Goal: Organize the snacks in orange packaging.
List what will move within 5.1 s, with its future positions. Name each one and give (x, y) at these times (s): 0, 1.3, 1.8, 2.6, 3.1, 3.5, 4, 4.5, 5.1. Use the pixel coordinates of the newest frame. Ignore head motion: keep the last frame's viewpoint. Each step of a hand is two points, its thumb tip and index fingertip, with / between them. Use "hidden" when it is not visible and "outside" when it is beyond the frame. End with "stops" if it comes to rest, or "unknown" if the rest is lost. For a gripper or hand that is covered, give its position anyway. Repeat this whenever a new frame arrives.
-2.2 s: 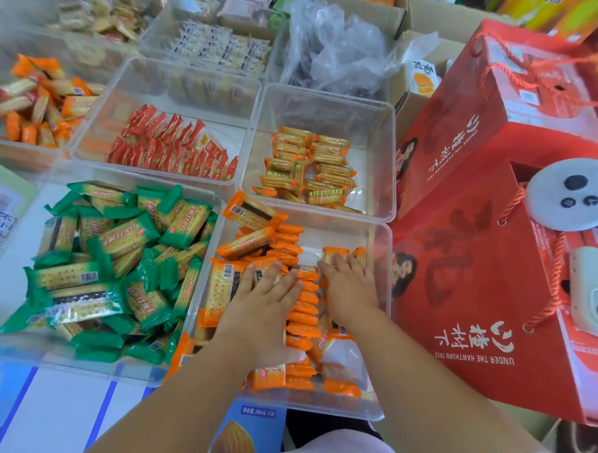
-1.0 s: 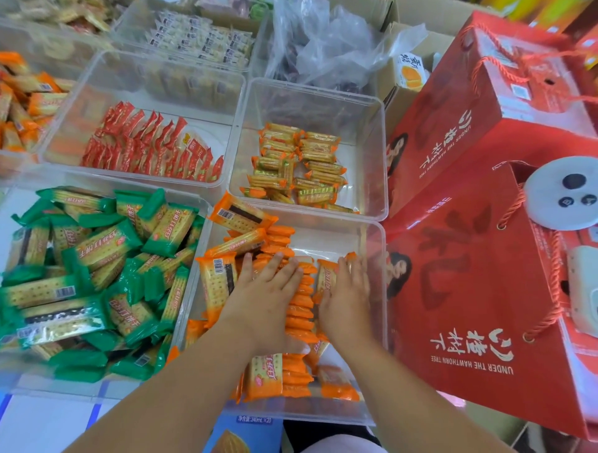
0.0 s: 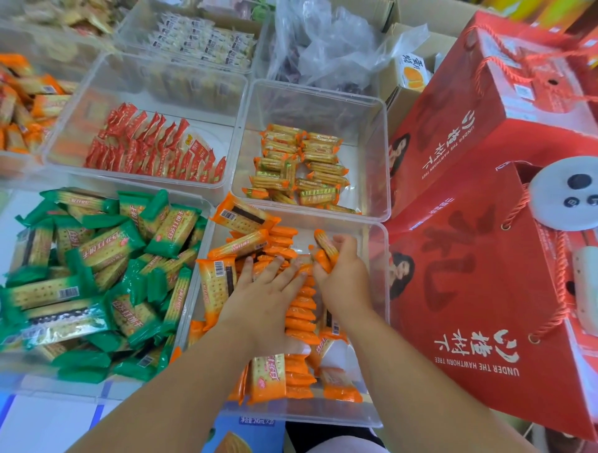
orange cracker packet: (267, 375) (267, 375) (267, 375) (275, 371) (279, 369) (252, 371) (233, 372) (251, 357) (243, 362)
left hand: (314, 343)/(306, 263) (249, 376)/(218, 328) (243, 394)/(217, 349) (319, 370)/(303, 314) (294, 393)/(276, 329) (253, 381)/(248, 340) (251, 379)/(249, 363) (270, 362)/(266, 339) (262, 364)/(259, 346)
right hand: (319, 260)/(330, 242) (323, 263)/(329, 256) (306, 386)/(308, 382) (348, 353)/(324, 328) (335, 371)/(343, 380) (327, 355)/(319, 354) (333, 345)/(329, 324) (343, 347)/(322, 330) (326, 352)/(319, 336)

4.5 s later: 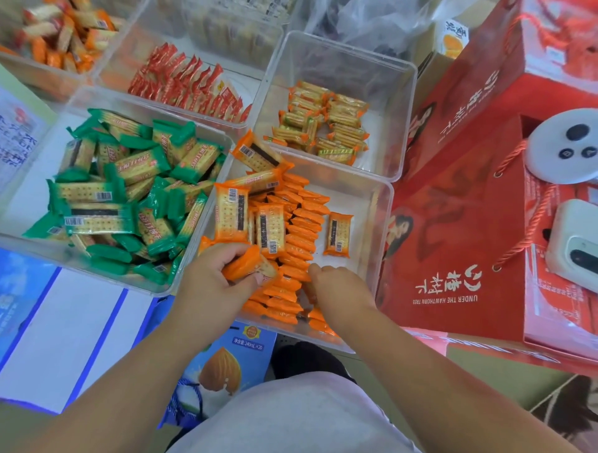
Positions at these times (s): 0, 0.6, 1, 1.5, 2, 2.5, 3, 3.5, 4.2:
orange cracker packet: (338, 234) (338, 234) (338, 234) (338, 234) (338, 234) (343, 221) (338, 227) (312, 271) hidden
orange cracker packet: (248, 265) (240, 269) (249, 260) (343, 269) (327, 289) (323, 295) (323, 295) hidden hidden
orange cracker packet: (203, 270) (203, 270) (203, 270) (203, 270) (203, 270) (203, 270) (203, 270) (210, 254) hidden
left hand: (264, 274)/(262, 252) (257, 276)/(256, 257) (263, 269)/(263, 250) (340, 269)/(349, 251) (320, 286)/(323, 282) (323, 312)/(324, 277) (286, 306)/(285, 286) (246, 289)/(200, 253) (239, 295)/(223, 244)
right hand: (333, 291)/(317, 273) (318, 292)/(314, 278) (303, 299)/(304, 303) (300, 316)/(301, 305) (313, 310)/(316, 305) (329, 227)/(326, 231) (319, 262)/(323, 236) (337, 282)/(322, 272) (285, 264)/(287, 246)

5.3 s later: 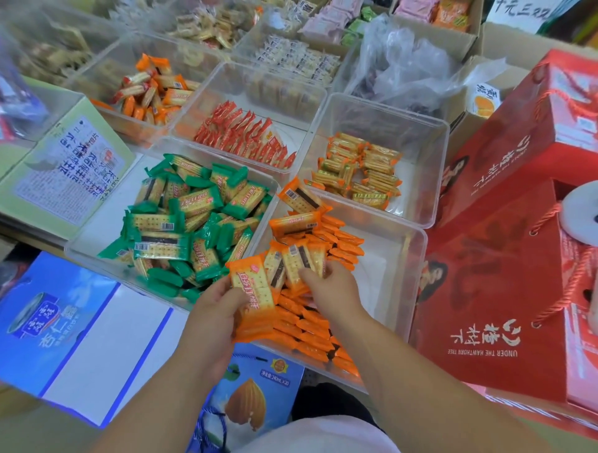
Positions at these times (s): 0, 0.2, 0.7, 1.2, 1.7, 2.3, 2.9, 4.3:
orange cracker packet: (296, 264) (300, 278) (312, 285) (354, 250) (375, 284) hidden hidden hidden
orange cracker packet: (316, 260) (317, 273) (320, 284) (360, 251) (378, 272) hidden hidden hidden
orange cracker packet: (251, 286) (264, 281) (281, 275) (323, 255) (370, 298) hidden hidden hidden
orange cracker packet: hidden hidden hidden (275, 257) (277, 265) (279, 283) (278, 290) hidden
orange cracker packet: (303, 199) (303, 199) (303, 199) (303, 199) (303, 199) (303, 199) (303, 199) (306, 215)
left hand: (250, 297)/(262, 279) (262, 289)/(276, 271) (285, 291)/(307, 274) (305, 265)/(310, 256) (285, 315)/(284, 282) (269, 323)/(277, 310) (265, 301)/(266, 269) (289, 234)/(294, 211)
right hand: (302, 269)/(304, 267) (304, 290)/(301, 272) (284, 299)/(313, 255) (328, 269)/(352, 252) (370, 308)/(383, 277) (338, 304)/(349, 289) (354, 267)/(365, 265) (359, 259)/(369, 245)

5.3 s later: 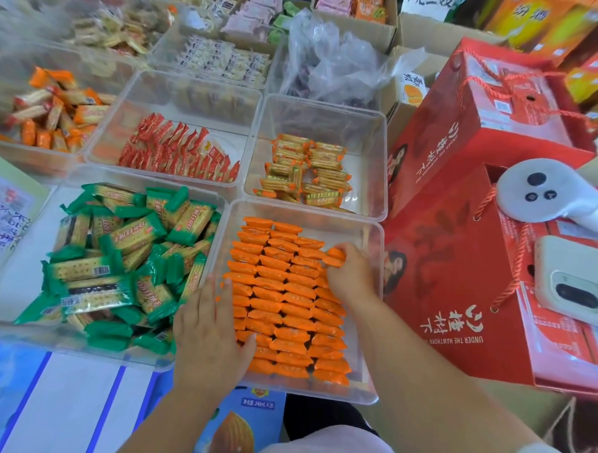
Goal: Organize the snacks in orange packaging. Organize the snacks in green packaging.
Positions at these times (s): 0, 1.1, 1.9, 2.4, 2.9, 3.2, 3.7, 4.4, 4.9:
green cracker packet: (81, 269) (81, 269) (81, 269) (63, 272) (99, 234) stops
green cracker packet: hidden hidden hidden hidden hidden hidden (159, 281) (160, 295) (160, 295)
green cracker packet: hidden hidden hidden hidden (121, 306) (121, 306) (121, 306) (111, 314) (124, 314)
green cracker packet: hidden hidden hidden hidden (61, 320) (61, 320) (80, 321) (70, 322) (54, 324)
left hand: (254, 342)/(223, 287) (123, 347)/(118, 324) (98, 353)/(112, 314) outside/(0, 326) outside outside (56, 322)/(100, 279) (57, 329)/(72, 307) (40, 329)/(52, 304)
right hand: (331, 264)/(332, 250) (155, 384)/(176, 337) (134, 364)/(159, 328) (7, 314)/(2, 289) (126, 316)/(108, 286) (127, 321)/(113, 307) (145, 305)/(158, 290) (83, 333)/(76, 304) (112, 321)/(109, 296)

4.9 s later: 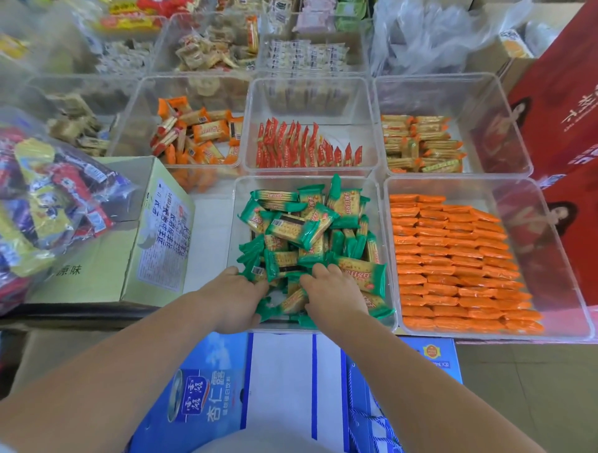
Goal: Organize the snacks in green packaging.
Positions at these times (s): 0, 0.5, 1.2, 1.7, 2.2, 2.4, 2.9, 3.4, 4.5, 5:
green cracker packet: (294, 300) (286, 290) (269, 306) (266, 307) hidden hidden hidden hidden hidden hidden
green cracker packet: hidden hidden hidden (272, 278) (311, 285) (312, 284) (310, 285) (310, 284) (278, 242) (264, 222)
green cracker packet: (264, 311) (265, 315) hidden hidden (255, 319) stops
left hand: (261, 315)/(258, 295) (253, 309)/(255, 307) (255, 320)/(249, 306) (255, 310)/(254, 289) (269, 282)/(255, 233) (263, 285)/(258, 246) (250, 272)/(274, 249) (273, 284)/(277, 254) (267, 287)/(257, 270) (258, 276)/(256, 271)
right hand: (314, 301)/(303, 281) (285, 288)/(289, 275) (268, 291)/(253, 285) (276, 282)/(276, 269) (315, 294)/(318, 279) (316, 293)/(319, 278) (315, 293)/(318, 281) (314, 293)/(318, 281) (279, 250)/(281, 232) (266, 228)/(270, 216)

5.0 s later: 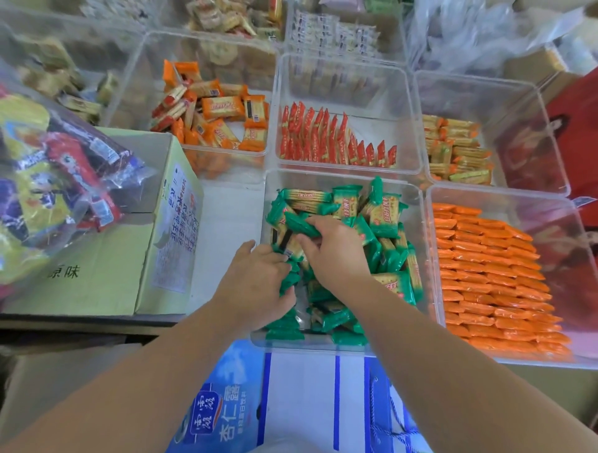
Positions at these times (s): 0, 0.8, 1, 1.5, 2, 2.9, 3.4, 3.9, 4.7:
green cracker packet: (279, 215) (279, 215) (281, 217) (280, 217) (283, 221) (291, 227) hidden hidden hidden
left hand: (292, 286)/(284, 278) (280, 284)/(279, 261) (285, 286)/(277, 258) (283, 283)/(279, 263) (283, 284)/(279, 266) (282, 284)/(281, 262) (288, 285)/(281, 232) (287, 287)/(280, 237) (286, 287)/(282, 238)
right hand: (303, 233)/(307, 218) (298, 237)/(291, 232) (299, 212)/(285, 202) (281, 222)/(278, 201) (285, 231)/(288, 210) (296, 235)/(293, 213) (301, 234)/(288, 226) (288, 219)/(271, 210) (308, 216)/(307, 219)

